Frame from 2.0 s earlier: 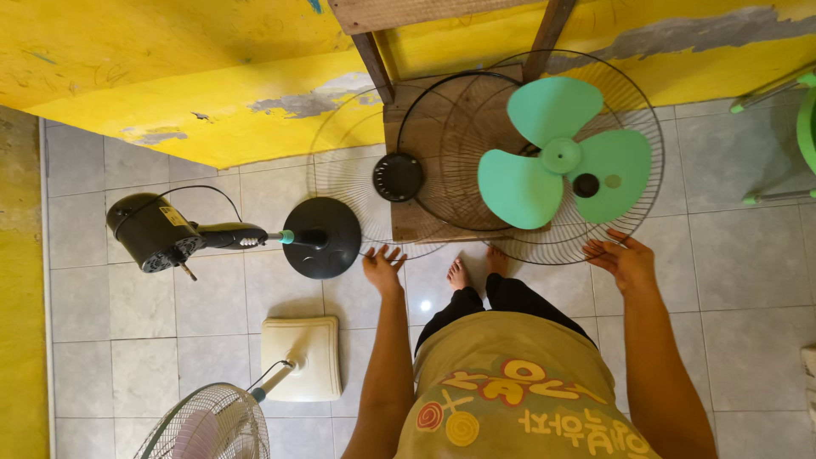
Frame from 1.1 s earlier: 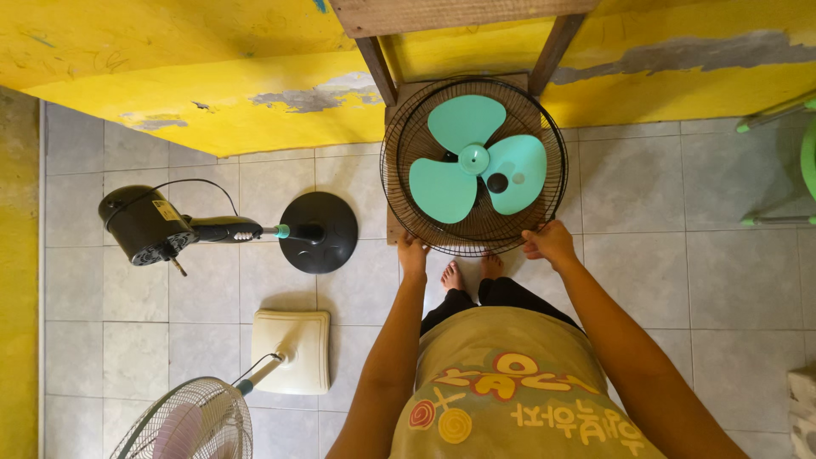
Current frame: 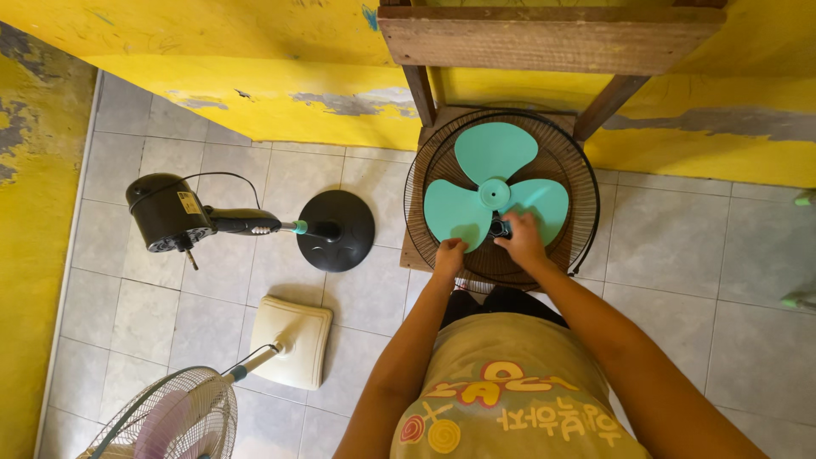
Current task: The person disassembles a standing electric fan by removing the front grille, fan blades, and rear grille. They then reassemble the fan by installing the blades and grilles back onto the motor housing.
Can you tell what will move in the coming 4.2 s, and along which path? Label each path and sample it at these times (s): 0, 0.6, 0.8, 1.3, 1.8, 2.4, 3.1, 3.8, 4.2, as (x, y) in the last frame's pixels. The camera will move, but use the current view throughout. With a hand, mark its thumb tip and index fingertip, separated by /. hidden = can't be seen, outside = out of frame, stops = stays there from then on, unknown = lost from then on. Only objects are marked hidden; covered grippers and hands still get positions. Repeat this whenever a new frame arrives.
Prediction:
black wire rear grille with open hub: (498, 200) (498, 200) (498, 200) (491, 208) (490, 206) (486, 205) (477, 200) stops
mint green fan blade: (493, 194) (488, 196) (489, 193) (490, 202) (512, 205) (562, 206) (595, 212) stops
black plastic lock nut: (501, 228) (506, 227) (501, 230) (545, 200) (554, 244) (594, 262) (611, 275) stops
left hand: (466, 242)/(460, 238) (470, 238)/(463, 230) (479, 239)/(471, 229) (418, 251)/(399, 244) (425, 258)/(413, 245) (425, 249)/(408, 224) (411, 238)/(396, 234) (419, 249)/(415, 255) (414, 236)/(408, 238)
right hand: (497, 241)/(505, 218) (515, 213)/(525, 207) (491, 243)/(510, 212) (536, 213)/(547, 192) (540, 248)/(552, 248) (578, 258)/(593, 264) (598, 268)/(611, 275) stops

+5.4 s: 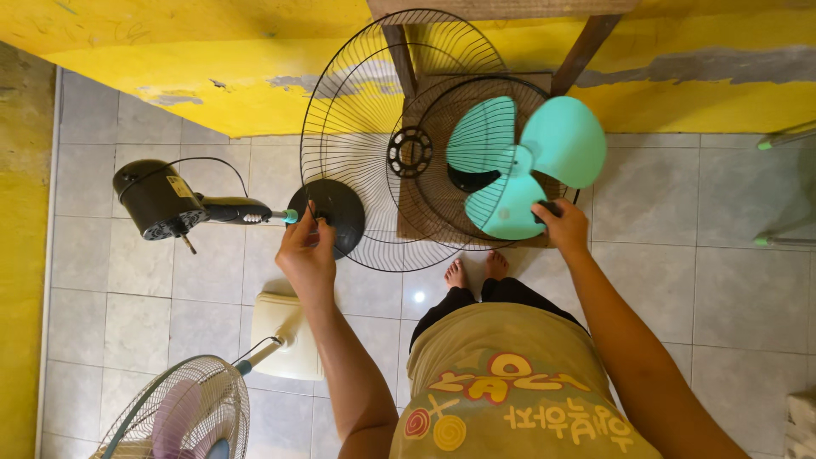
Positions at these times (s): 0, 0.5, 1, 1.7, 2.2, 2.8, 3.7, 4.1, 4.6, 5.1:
black wire rear grille with open hub: (409, 152) (413, 156) (374, 182) (264, 206) (234, 168) (203, 185) (218, 283) (201, 286) (133, 309) (150, 278)
mint green fan blade: (516, 162) (481, 170) (457, 184) stops
black plastic lock nut: (548, 210) (516, 209) (518, 188) (385, 235) (354, 231) (315, 212) (336, 261) (326, 258) (315, 256) (280, 257)
black fan stand with motor: (214, 210) (214, 210) (214, 210) (214, 210) (223, 239) (214, 248) outside stops
left hand: (324, 222)/(309, 201) (321, 235)/(308, 216) (304, 274)/(288, 257) (126, 357)/(135, 338) (152, 249)/(170, 252) (168, 260)/(182, 259) (84, 428)/(115, 383) (86, 387)/(77, 381) (74, 368)/(64, 361) (60, 354)/(47, 348)
right hand: (535, 206)/(543, 210) (509, 201)/(517, 203) (518, 164)/(510, 168) (361, 217)/(354, 210) (329, 210)/(326, 195) (290, 199)/(285, 185) (315, 246)/(314, 237) (300, 265)/(302, 257) (288, 247)/(296, 246) (177, 277)/(188, 272)

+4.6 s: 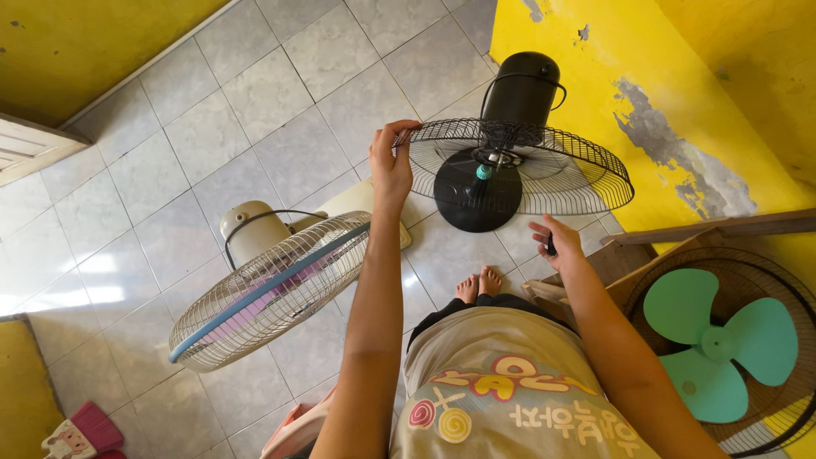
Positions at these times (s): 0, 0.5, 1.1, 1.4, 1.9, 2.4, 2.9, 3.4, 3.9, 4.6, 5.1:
black wire rear grille with open hub: (502, 157) (515, 142) (517, 140) (523, 139) (521, 137) (538, 172) (541, 176) (539, 179) (536, 172) (549, 176) (550, 173)
black plastic lock nut: (549, 244) (542, 220) (533, 186) (527, 166) (526, 167) (543, 198) (547, 199) hidden hidden (573, 188) (569, 202)
left hand: (405, 134)/(413, 124) (415, 114)/(424, 103) (415, 130)/(424, 117) (417, 143)/(427, 124) (414, 161)/(424, 135) (432, 183)/(442, 160) (438, 192)/(435, 171) (515, 203)/(511, 190) (507, 179)/(510, 174) (464, 190)/(488, 152) (443, 191)/(456, 166)
right hand: (545, 215)/(542, 218) (503, 154)/(500, 154) (508, 139)/(509, 145) (514, 137)/(516, 137) (512, 142)/(513, 143) (530, 170)/(526, 171) (540, 172)/(537, 172) (541, 173)/(539, 182) (549, 176)/(547, 170) (555, 178)/(553, 170) (550, 198)/(554, 179)

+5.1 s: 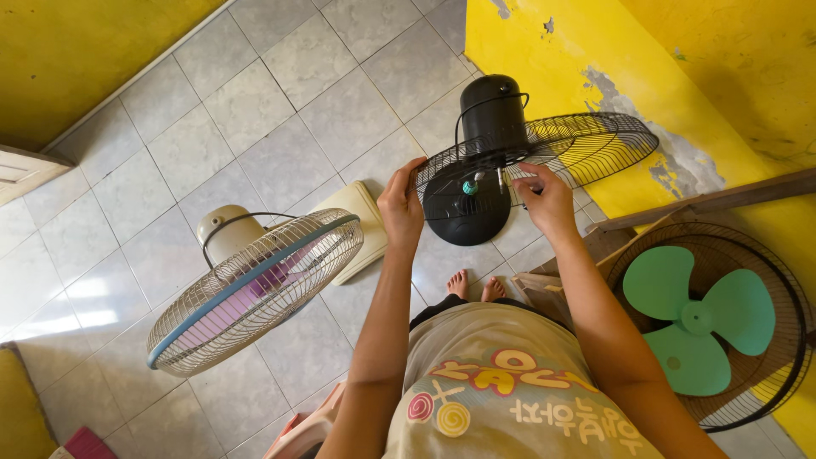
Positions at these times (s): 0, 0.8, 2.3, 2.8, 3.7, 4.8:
black plastic lock nut: (535, 185) (560, 178) (597, 169) (588, 177) (515, 173) (514, 193)
left hand: (410, 184)/(419, 157) (399, 190)/(406, 167) (392, 200)/(403, 175) (398, 192)/(405, 169) (407, 182)/(409, 165) (405, 186)/(405, 171)
right hand: (517, 183)/(520, 164) (540, 163)/(566, 149) (587, 144)/(587, 134) (568, 153)/(597, 146) (497, 172)/(509, 162) (502, 183)/(511, 159)

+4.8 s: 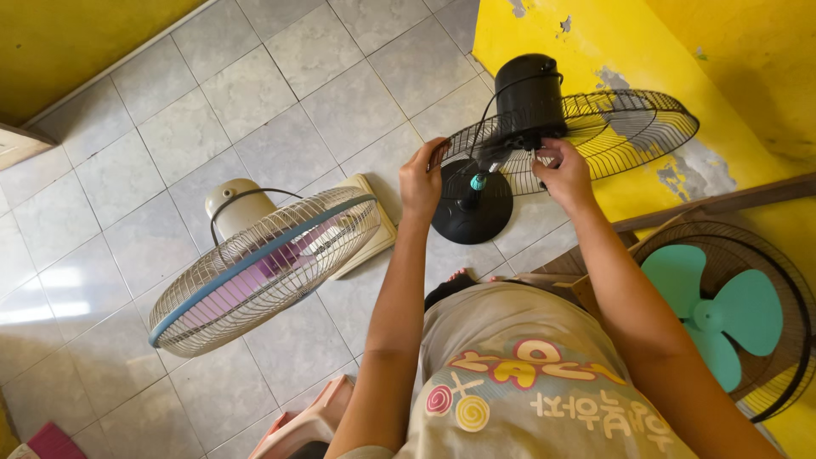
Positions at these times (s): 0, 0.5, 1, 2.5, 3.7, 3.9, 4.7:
black wire rear grille with open hub: (541, 138) (545, 139) (547, 125) (547, 113) stops
black plastic lock nut: (546, 176) (550, 182) (560, 181) (542, 136) (546, 130) (543, 131) (539, 137)
left hand: (439, 155)/(442, 137) (434, 159)/(438, 137) (436, 148)/(440, 130) (440, 138)/(445, 121) stops
right hand: (534, 164)/(544, 140) (536, 163)/(546, 136) (565, 164)/(558, 158) (518, 137)/(548, 128) (525, 140)/(549, 117) (518, 135)/(551, 120) (522, 139)/(543, 132)

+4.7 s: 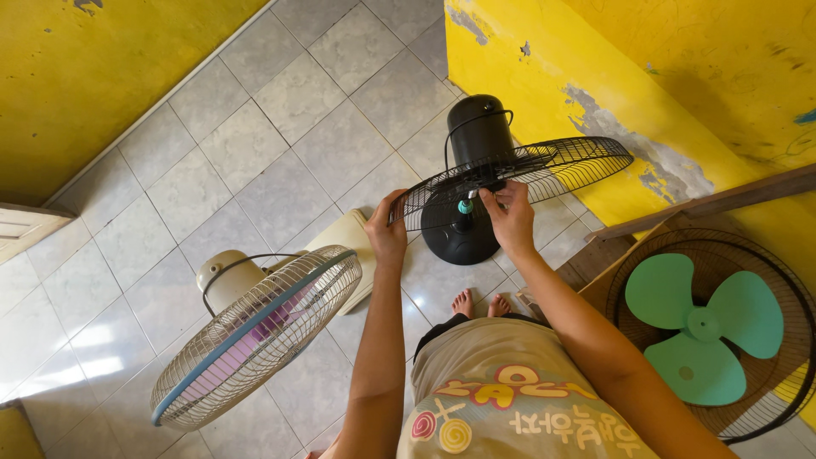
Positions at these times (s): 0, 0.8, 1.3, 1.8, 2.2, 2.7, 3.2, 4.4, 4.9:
right hand: (481, 190)/(502, 180) (478, 192)/(503, 171) (477, 190)/(505, 170) (479, 190)/(504, 170) (485, 189)/(501, 173) (483, 201)/(500, 183) (489, 200)/(502, 186) (507, 179)/(502, 181) (497, 196)/(509, 179)

